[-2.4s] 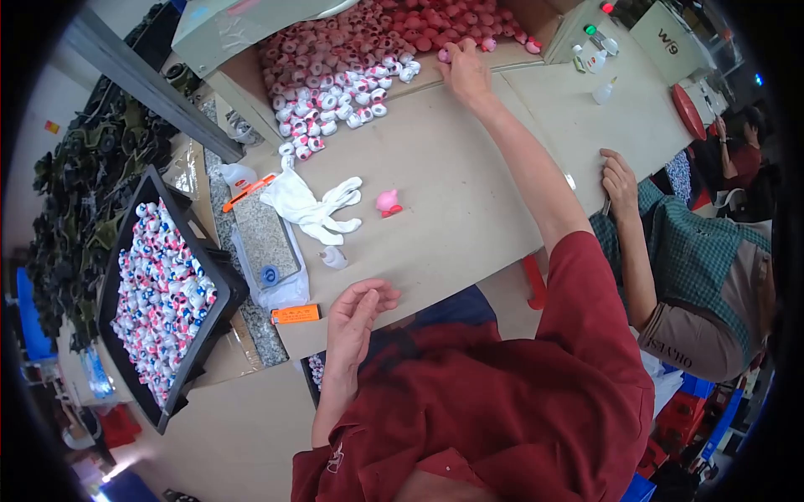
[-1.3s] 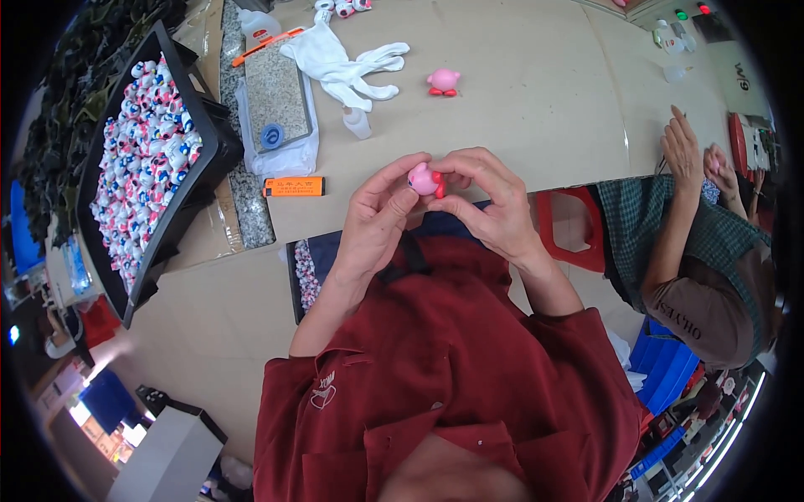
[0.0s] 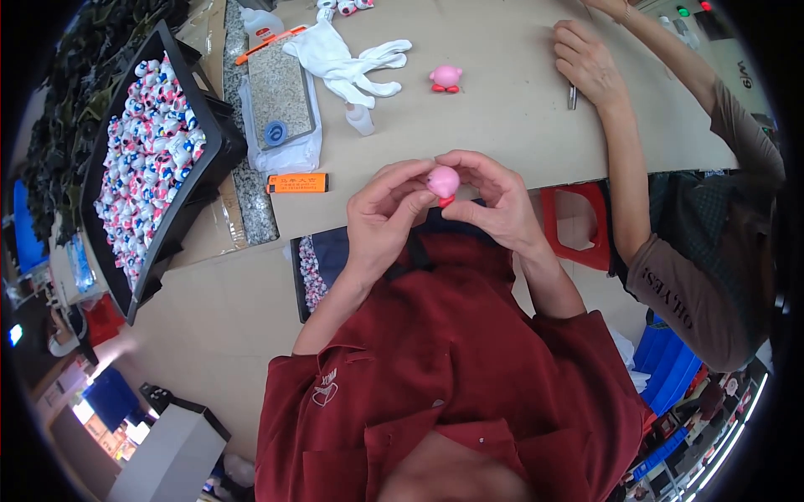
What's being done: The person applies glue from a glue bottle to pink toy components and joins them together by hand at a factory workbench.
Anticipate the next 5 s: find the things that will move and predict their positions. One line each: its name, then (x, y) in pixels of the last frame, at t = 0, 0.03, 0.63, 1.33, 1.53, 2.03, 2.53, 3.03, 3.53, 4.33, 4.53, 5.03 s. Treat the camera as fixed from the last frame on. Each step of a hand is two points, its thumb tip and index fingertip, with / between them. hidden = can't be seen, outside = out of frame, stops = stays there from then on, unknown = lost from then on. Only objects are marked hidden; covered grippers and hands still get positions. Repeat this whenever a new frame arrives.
pink toy figure with red feet: (442, 183) (446, 182) (442, 185) (362, 187) (367, 185) (370, 174) (383, 166) (383, 177) (384, 174) (383, 171) (382, 180) (377, 186)
translucent glue bottle: (359, 119) (359, 119) (359, 119) (359, 119) (359, 119) (443, 96) (455, 164) (456, 203) (452, 202) (450, 200) (475, 172) (416, 115)
left hand: (431, 191)/(429, 161) (434, 192)/(430, 160) (439, 203)/(435, 172) (380, 204)/(355, 164) (384, 202)/(357, 166) (388, 193)/(365, 151) (394, 183)/(368, 145) (394, 191)/(371, 155) (398, 188)/(375, 156) (395, 186)/(372, 154) (398, 193)/(376, 157) (402, 204)/(378, 174)
right hand: (441, 206)/(440, 165) (444, 207)/(441, 163) (443, 203)/(442, 165) (399, 141)/(403, 99) (368, 139)/(373, 86) (438, 106)/(440, 78) (450, 173)/(458, 140) (441, 215)/(449, 181) (438, 216)/(446, 180) (437, 214)/(443, 176) (458, 185)/(468, 149) (411, 128)/(418, 98)

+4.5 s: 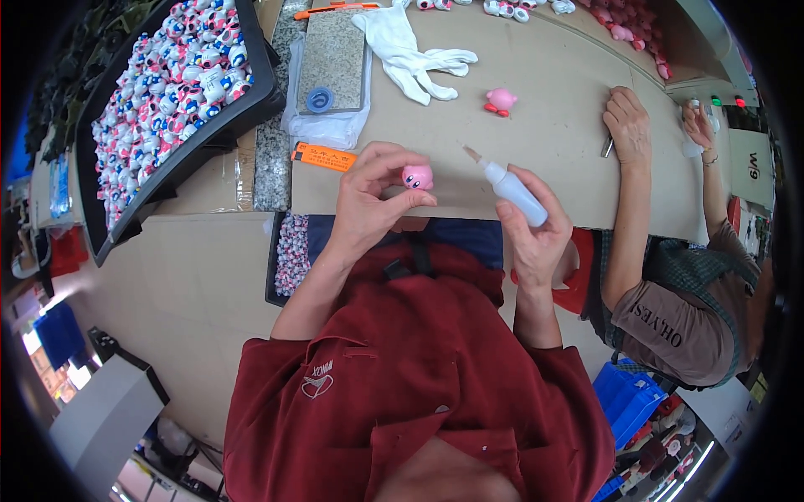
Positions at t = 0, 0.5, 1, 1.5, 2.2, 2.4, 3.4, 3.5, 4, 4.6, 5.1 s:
pink toy figure with red feet: (417, 177) (412, 181) (396, 179) (394, 180) (404, 199) (408, 188) (450, 199) (449, 199) (450, 208) stops
translucent glue bottle: (515, 193) (468, 125) stops
white glove: (407, 54) (407, 54) (407, 54) (449, 97) (538, 187) (514, 158) (498, 155) stops
left hand: (429, 194)/(418, 153) (432, 205)/(417, 170) (417, 206)/(397, 163) (408, 199)/(395, 166) (415, 220)/(403, 185) (418, 213)/(406, 169) (439, 211)/(444, 178) (438, 211)/(445, 176) (436, 216)/(446, 183) (439, 209)/(447, 176) (438, 214)/(444, 182)
right hand: (495, 201)/(511, 170) (460, 135)/(473, 109) (487, 52)/(487, 31) (475, 137)/(481, 108) (538, 202)/(549, 181) (525, 173)/(540, 154) (453, 217)/(466, 189) (453, 218)/(466, 188) (445, 230)/(462, 189) (444, 227)/(456, 191) (449, 221)/(457, 193)

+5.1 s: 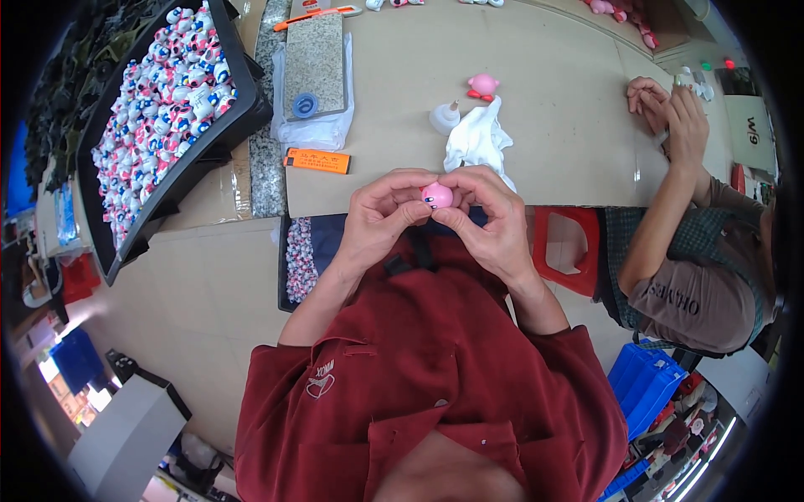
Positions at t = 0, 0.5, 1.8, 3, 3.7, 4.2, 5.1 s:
pink toy figure with red feet: (437, 196) (433, 188) (439, 190) (411, 180) (405, 173) (412, 182) (420, 169)
translucent glue bottle: (445, 117) (445, 117) (445, 117) (445, 117) (454, 122) (489, 188) (505, 204)
left hand: (428, 204)/(431, 173) (423, 196)/(423, 160) (434, 206)/(430, 177) (420, 198)/(407, 159) (408, 187)/(400, 151) (415, 195)/(413, 170) (418, 180)/(419, 149)
right hand: (439, 210)/(444, 182) (443, 199)/(444, 171) (440, 206)/(446, 170) (463, 150)/(475, 124) (449, 133)/(463, 108) (478, 196)/(483, 164) (480, 215)/(495, 184)

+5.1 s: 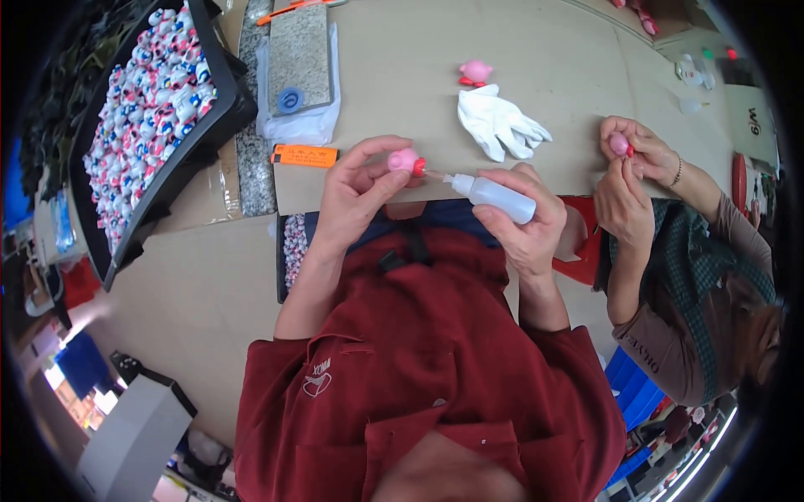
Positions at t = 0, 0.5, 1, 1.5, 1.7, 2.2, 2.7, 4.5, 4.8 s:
pink toy figure with red feet: (406, 162) (402, 163) (401, 165) (402, 164) (402, 164) (400, 173) (399, 184) (410, 169) (411, 170)
translucent glue bottle: (495, 197) (477, 192) (472, 193) (471, 191) (475, 191) (489, 165) (444, 134) (406, 108) (406, 108)
left hand: (404, 174)/(404, 142) (401, 176)/(401, 144) (400, 172)/(403, 146) (400, 177)/(406, 143) (401, 178)/(405, 142) (399, 184)/(402, 155) (400, 193)/(403, 173) (407, 170)/(415, 145) (409, 170)/(417, 147)
right hand: (469, 209)/(484, 176) (454, 203)/(468, 170) (451, 205)/(466, 170) (451, 205)/(466, 171) (453, 205)/(468, 171) (466, 180)/(478, 144) (432, 152)/(442, 118) (424, 163)/(419, 155) (422, 166)/(420, 161)

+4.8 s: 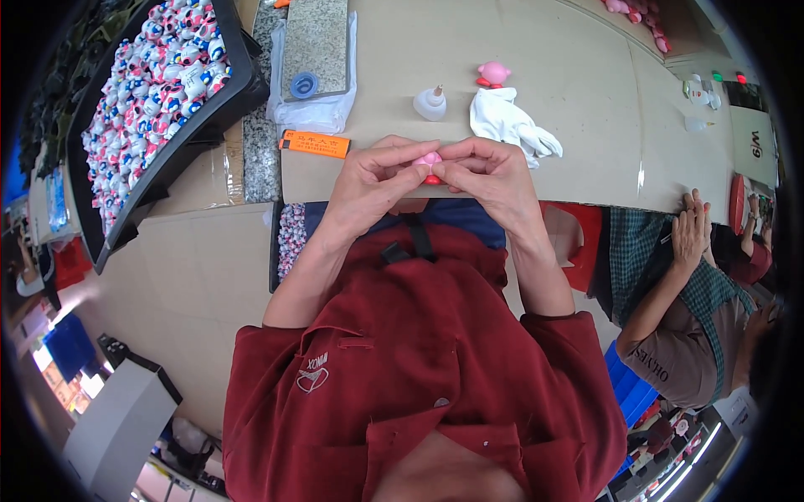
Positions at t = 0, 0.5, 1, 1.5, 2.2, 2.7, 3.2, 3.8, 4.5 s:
left hand: (427, 165)/(437, 143) (425, 164)/(437, 140) (425, 163)/(424, 145) (423, 162)/(423, 146) (425, 161)/(423, 145) (424, 161)/(422, 145) (422, 160)/(420, 144) (415, 152)/(423, 129) (425, 162)/(432, 134)
right hand: (441, 163)/(438, 158) (441, 160)/(438, 156) (454, 160)/(446, 147) (449, 162)/(440, 145) (448, 159)/(440, 143) (448, 156)/(439, 144) (448, 156)/(439, 146) (449, 148)/(440, 132) (503, 139)/(508, 123)

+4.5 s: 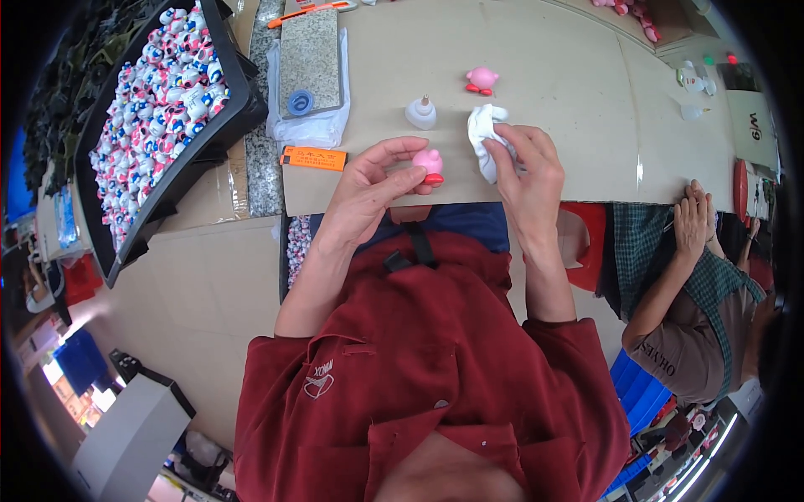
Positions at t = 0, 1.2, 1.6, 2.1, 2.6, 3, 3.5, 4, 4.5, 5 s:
pink toy figure with red feet: (428, 166) (428, 163) (435, 170) (432, 173) (412, 173) (400, 178) (409, 175) (413, 181) (411, 172) (413, 172)
translucent glue bottle: (421, 113) (421, 113) (421, 113) (421, 113) (421, 113) (423, 109) (476, 120) (485, 167) (492, 184) (484, 185)
white glove: (489, 138) (459, 119) stops
left hand: (418, 170)/(424, 142) (404, 152)/(429, 144) (418, 168)/(432, 147) (430, 189)/(431, 147) (419, 191)/(413, 154) (412, 195)/(401, 153) (402, 176)/(414, 154) (403, 181)/(413, 162) (407, 179)/(411, 152) (407, 176)/(406, 153)
right hand: (493, 142)/(498, 126) (470, 154)/(465, 145) (451, 174)/(447, 155) (454, 172)/(447, 157) (445, 159)/(442, 145) (426, 126)/(435, 96) (464, 128)/(473, 103) (474, 173)/(478, 147) (473, 195)/(480, 165) (466, 197)/(473, 172)

